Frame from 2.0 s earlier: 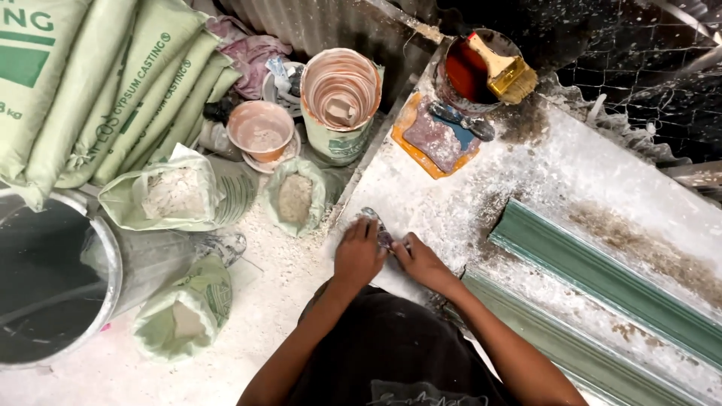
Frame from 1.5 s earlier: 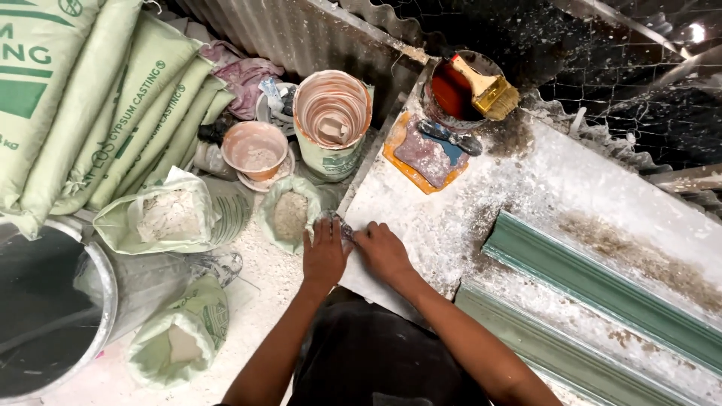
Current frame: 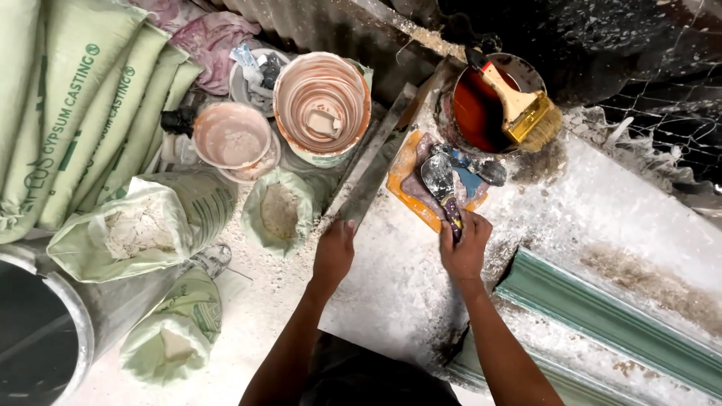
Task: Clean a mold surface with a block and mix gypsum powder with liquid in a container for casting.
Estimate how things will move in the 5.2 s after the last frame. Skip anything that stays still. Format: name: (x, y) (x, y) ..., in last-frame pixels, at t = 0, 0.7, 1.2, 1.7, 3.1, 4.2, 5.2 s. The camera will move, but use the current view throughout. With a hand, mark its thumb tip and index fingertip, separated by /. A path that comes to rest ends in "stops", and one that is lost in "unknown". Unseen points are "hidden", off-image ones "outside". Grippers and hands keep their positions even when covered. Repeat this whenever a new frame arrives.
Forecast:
putty knife with purple and yellow handle: (446, 196) (448, 193) (447, 190) (442, 181) stops
large plaster-streaked orange bucket: (322, 106) (322, 106) (322, 106) (322, 106) (322, 106) (328, 101) (407, 265)
small white rectangular scoop cup: (323, 122) (323, 122) (323, 122) (323, 122) (323, 122) (323, 122) (379, 224)
left hand: (352, 225)/(349, 232) (307, 233)/(307, 242) (311, 151)/(320, 170) (328, 330)/(308, 298) (318, 248)/(312, 234) (327, 148)/(318, 148) (352, 335)/(350, 323)
right hand: (442, 222)/(460, 209) (443, 220)/(461, 204) (444, 216)/(462, 201) (385, 279)/(393, 246) (385, 249)/(381, 231) (383, 239)/(385, 222) (401, 280)/(405, 246)

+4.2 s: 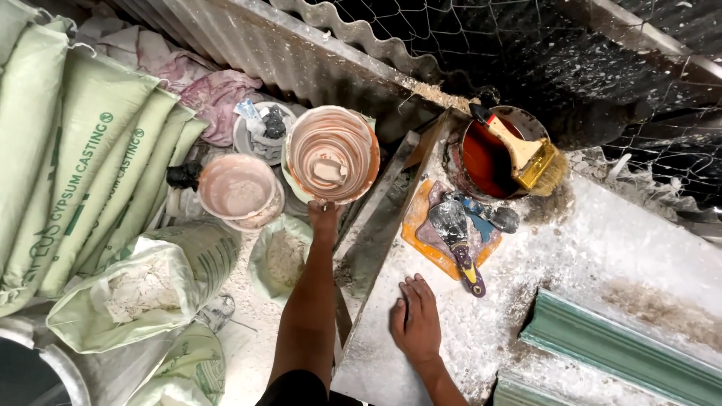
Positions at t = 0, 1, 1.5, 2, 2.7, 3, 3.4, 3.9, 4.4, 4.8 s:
large plaster-streaked orange bucket: (332, 156) (445, 380) outside stops
small white rectangular scoop cup: (328, 171) (389, 275) (388, 256) (399, 254) (398, 253) (399, 255) (394, 254) (399, 235) (393, 239) (400, 257)
left hand: (332, 200)/(323, 201) outside/(377, 404) outside/(331, 383) (449, 356)/(412, 309) (428, 348)/(423, 314) (454, 353)/(405, 307) (434, 329)/(395, 298) (458, 345)/(412, 309) (450, 348)/(414, 308) (460, 364)/(435, 314)
right hand: (400, 301)/(402, 284) (429, 356)/(428, 316) (419, 363)/(439, 299) (453, 358)/(446, 322) (465, 337)/(451, 304) (459, 315)/(425, 310) (430, 318)/(431, 309) (444, 292)/(418, 300) (441, 330)/(445, 325) (444, 359)/(440, 312)

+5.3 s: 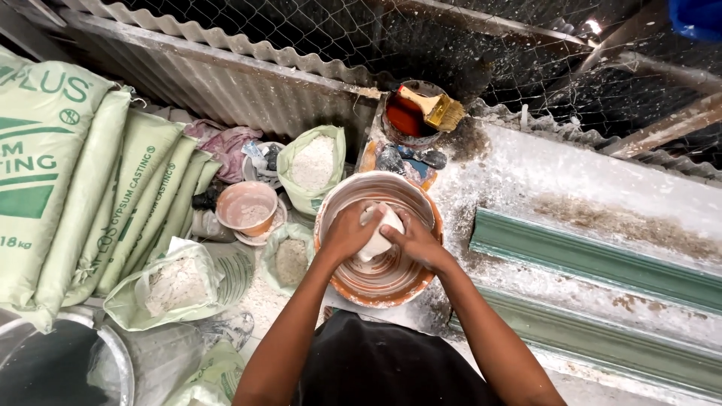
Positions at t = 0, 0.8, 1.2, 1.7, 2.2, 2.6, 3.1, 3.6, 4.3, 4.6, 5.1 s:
putty knife with purple and yellow handle: (390, 161) (390, 161) (390, 161) (390, 161) (390, 161) (390, 161) (390, 161) (390, 161) (452, 141) (353, 197) (347, 200)
small white rectangular scoop cup: (380, 230) (384, 232) (390, 218) (393, 217) (388, 216) (386, 222) (385, 231) (383, 241) (371, 223) stops
left hand: (382, 213)/(376, 210) (355, 206)/(368, 211) (378, 214)/(373, 193) (367, 237)/(371, 197) (357, 231)/(369, 191) (383, 242)/(370, 205) (381, 248)/(369, 218) (380, 240)/(379, 217) (376, 224)/(384, 204) (375, 210)/(378, 208) (360, 222)/(350, 222)
right hand: (381, 232)/(385, 218) (411, 191)/(394, 191) (405, 191)/(401, 201) (410, 192)/(408, 193) (397, 217)/(403, 192) (387, 244)/(393, 207) (390, 257)/(396, 206) (416, 183)/(417, 172) (454, 169)/(466, 152) (374, 236)/(373, 206) (383, 239)/(390, 218)

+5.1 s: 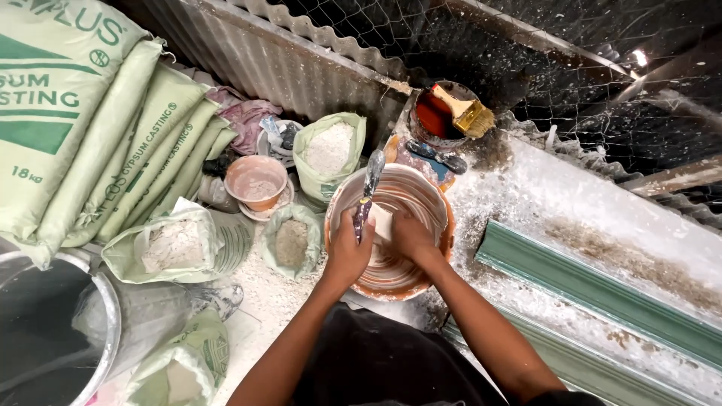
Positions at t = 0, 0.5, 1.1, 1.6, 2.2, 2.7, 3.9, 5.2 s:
putty knife with purple and yellow handle: (367, 197) (371, 227) (375, 239) (357, 235) (370, 237) (341, 218) (364, 222) (347, 221)
small white rectangular scoop cup: (381, 223) (395, 213) (391, 210) (385, 209) (389, 213) (392, 215) (404, 225) (378, 183)
left hand: (375, 221)/(364, 219) (375, 259)/(364, 241) (384, 275)/(369, 253) (380, 269)/(360, 243) (389, 271)/(374, 253) (368, 246)/(344, 222) (360, 252)/(358, 223) (347, 239)/(316, 215)
right hand: (390, 241)/(401, 222) (389, 233)/(408, 214) (388, 236)/(404, 215) (386, 238)/(398, 214) (388, 235)/(398, 213) (392, 237)/(404, 213) (417, 214)/(402, 224) (406, 244)/(418, 257)

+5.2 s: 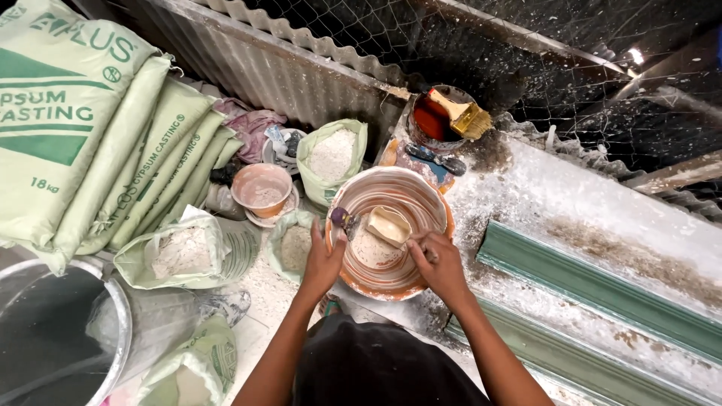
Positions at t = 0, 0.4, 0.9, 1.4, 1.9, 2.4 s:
putty knife with purple and yellow handle: (345, 221) (316, 222) (322, 204) (364, 199) (433, 183) (439, 197)
large plaster-streaked orange bucket: (389, 232) (357, 214) (364, 199) (390, 206) (327, 135) (333, 147)
left hand: (345, 238)/(315, 216) (319, 245)/(311, 239) (324, 242)/(322, 220) (344, 241)/(341, 210) (314, 163)/(292, 162) (327, 169)/(322, 175)
right hand: (404, 243)/(416, 256) (448, 234)/(452, 214) (451, 227)/(452, 216) (355, 206)/(358, 189) (418, 211)/(419, 205) (429, 226)/(430, 202)

